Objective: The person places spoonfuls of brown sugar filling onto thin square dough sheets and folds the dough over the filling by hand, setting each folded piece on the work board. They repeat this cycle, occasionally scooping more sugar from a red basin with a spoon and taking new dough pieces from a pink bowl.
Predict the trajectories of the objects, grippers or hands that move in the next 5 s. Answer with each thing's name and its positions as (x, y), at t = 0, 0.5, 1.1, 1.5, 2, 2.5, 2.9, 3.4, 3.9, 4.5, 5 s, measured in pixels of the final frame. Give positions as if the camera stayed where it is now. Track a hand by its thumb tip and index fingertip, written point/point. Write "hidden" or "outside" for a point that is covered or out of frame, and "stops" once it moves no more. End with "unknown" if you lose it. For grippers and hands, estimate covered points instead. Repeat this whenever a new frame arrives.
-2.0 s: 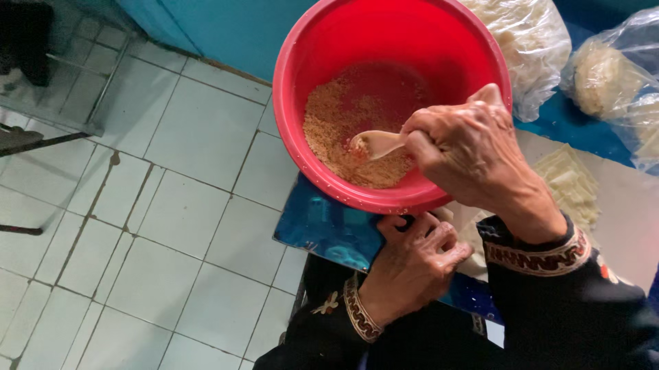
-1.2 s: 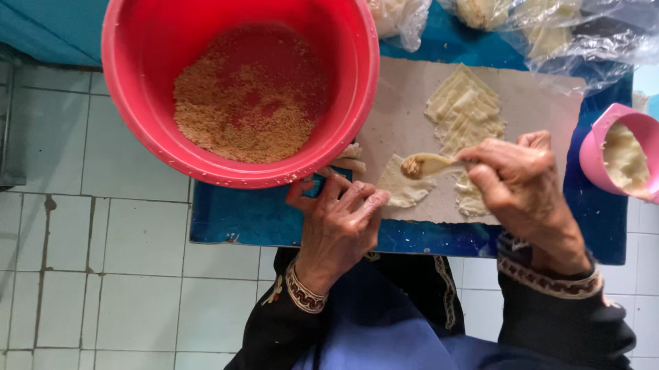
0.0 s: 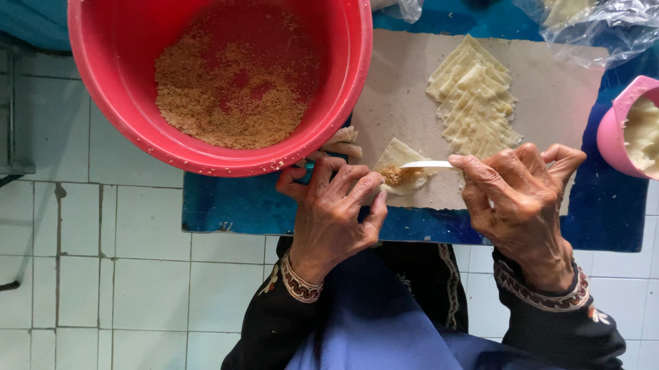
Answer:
white plastic spoon: (432, 164) (413, 103) (250, 70) stops
thin dough sheet: (403, 169) (403, 169) (403, 169) (405, 156) (407, 158) (402, 155) (394, 151) (392, 146) stops
left hand: (380, 195)/(379, 181) (396, 197)/(398, 174) (383, 181)/(388, 164) (386, 174)/(393, 152) (383, 177)/(395, 157) (381, 175)/(396, 153) (378, 177)/(387, 167) (377, 176)/(386, 165) (380, 174)/(387, 161) (388, 159)/(389, 149) (378, 163)/(384, 149)
right hand: (467, 175)/(452, 158) (475, 115)/(450, 95) (443, 162)/(444, 154) (426, 161)/(432, 153) (431, 169)/(440, 152) (424, 168)/(430, 159) (414, 170)/(411, 155) (411, 168)/(408, 154) (398, 183)/(404, 157) (409, 155)/(402, 145) (402, 154)/(399, 143)

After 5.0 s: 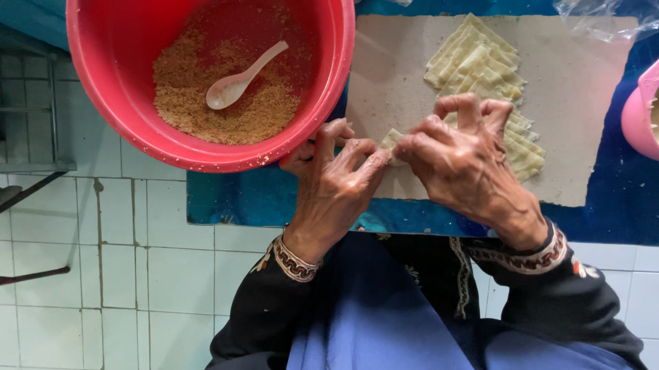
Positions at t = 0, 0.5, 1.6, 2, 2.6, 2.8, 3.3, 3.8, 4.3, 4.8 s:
thin dough sheet: (392, 146) (392, 146) (391, 144) (384, 140) (382, 112) (374, 127) (317, 153) stops
thin dough sheet: hidden hidden hidden hidden hidden hidden hidden (500, 179) (493, 178) (551, 120)
left hand: (378, 169)/(383, 154) (375, 171)/(385, 152) (361, 169)/(375, 138) (363, 161)/(371, 127) (304, 193)/(289, 179) (301, 201)/(283, 186) (325, 193)/(315, 165) (425, 208)/(461, 190) (434, 195)/(476, 174) (437, 197)/(472, 176)
right hand: (404, 159)/(400, 148) (406, 159)/(397, 154) (401, 149)/(400, 142) (410, 146)/(396, 138) (387, 118)/(392, 96) (369, 133)/(376, 117) (388, 179)/(388, 168) (496, 198)/(499, 191) (497, 191)/(507, 179) (580, 103)/(576, 105)

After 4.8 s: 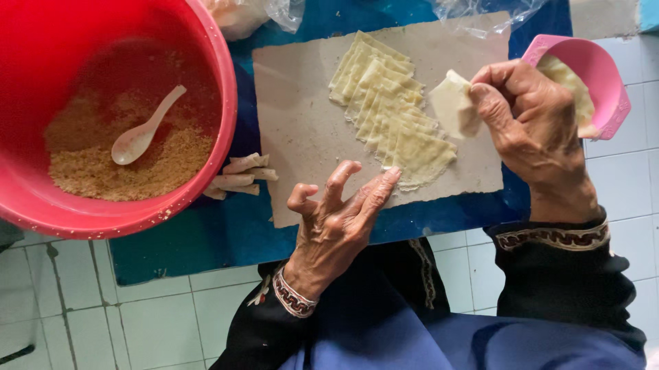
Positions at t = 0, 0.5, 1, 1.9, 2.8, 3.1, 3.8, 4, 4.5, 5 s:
white plastic spoon: (147, 128) (147, 128) (147, 128) (152, 124) (177, 85) (206, 82) (331, 174) (339, 171) (346, 173) (360, 163)
thin dough sheet: (454, 105) (310, 173) (311, 182) stops
left hand: (371, 195)/(395, 170) (296, 196)/(291, 174) (301, 214)/(293, 193) (299, 204)/(294, 188) (299, 201)/(282, 182) (297, 202)/(277, 181) (293, 211)/(282, 192) stops
right hand: (473, 86)/(472, 87) (327, 189)/(320, 181) (257, 126)/(250, 115) (175, 106)/(172, 92) (182, 61)/(208, 63) (215, 66)/(224, 61) (345, 174)/(347, 166) (356, 172)/(359, 166) (363, 173)/(363, 169) (368, 164)/(373, 156)

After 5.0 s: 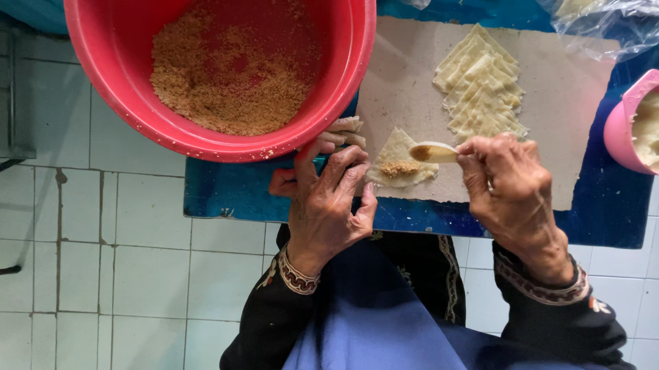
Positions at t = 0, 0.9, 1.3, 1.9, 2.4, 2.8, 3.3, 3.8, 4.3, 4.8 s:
white plastic spoon: (439, 153) (253, 71) stops
thin dough sheet: (401, 162) (401, 162) (400, 164) (397, 161) (398, 158) (399, 155) (394, 149) (397, 143) stops
left hand: (367, 186)/(367, 166) (364, 179)/(364, 177) (365, 185)/(366, 173) (382, 178)/(382, 159) (374, 187)/(386, 176) (380, 180)/(386, 165) (381, 168)/(389, 155) (380, 165)/(389, 153) (378, 163)/(387, 144) (377, 160)/(383, 146)
right hand: (455, 155)/(466, 147) (439, 173)/(444, 159) (427, 178)/(434, 167) (411, 175)/(416, 165) (410, 191)/(408, 174) (411, 179)/(408, 165) (406, 162)/(407, 148) (411, 161)/(402, 152) (403, 153)/(401, 143) (407, 155)/(402, 146)

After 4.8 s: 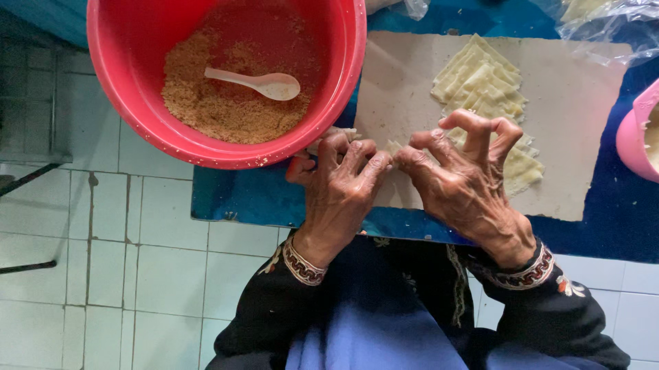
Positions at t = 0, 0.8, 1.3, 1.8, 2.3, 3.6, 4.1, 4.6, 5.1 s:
thin dough sheet: (393, 151) (398, 147) (392, 134) (386, 121) (313, 170) (311, 187) stops
thin dough sheet: hidden hidden hidden hidden (508, 174) (508, 174) (499, 164) (534, 141) (530, 97)
left hand: (377, 168)/(383, 154) (374, 168)/(379, 135) (353, 159)/(356, 120) (361, 158)/(371, 124) (307, 179)/(299, 162) (449, 190)/(477, 154) (452, 187)/(475, 151) (447, 186)/(478, 155) (458, 182)/(471, 140)
right hand: (407, 164)/(402, 154) (405, 164)/(396, 145) (374, 144)/(383, 83) (399, 130)/(405, 116) (509, 206)/(512, 190) (483, 193)/(492, 187) (491, 185)/(500, 179) (563, 127)/(570, 138) (555, 71)/(570, 78)

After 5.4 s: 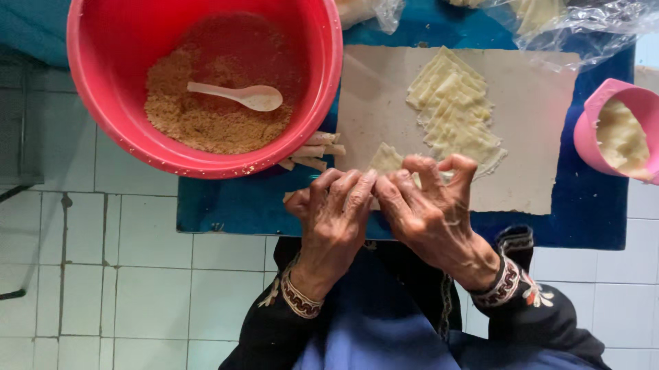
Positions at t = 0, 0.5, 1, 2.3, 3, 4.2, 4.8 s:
white plastic spoon: (239, 95) (239, 95) (268, 100) (378, 120) (410, 176) (415, 147) (278, 88)
left hand: (367, 198)/(371, 173) (381, 191)/(376, 183) (382, 198)/(374, 182) (370, 195)/(357, 169) (364, 200)/(355, 184) (360, 213)/(359, 181) (351, 205)/(357, 188)
right hand: (384, 195)/(379, 178) (324, 85)/(319, 78) (270, 76)/(267, 73) (408, 110)/(403, 104) (439, 175)/(436, 171) (437, 149)/(435, 134) (404, 145)/(401, 133)

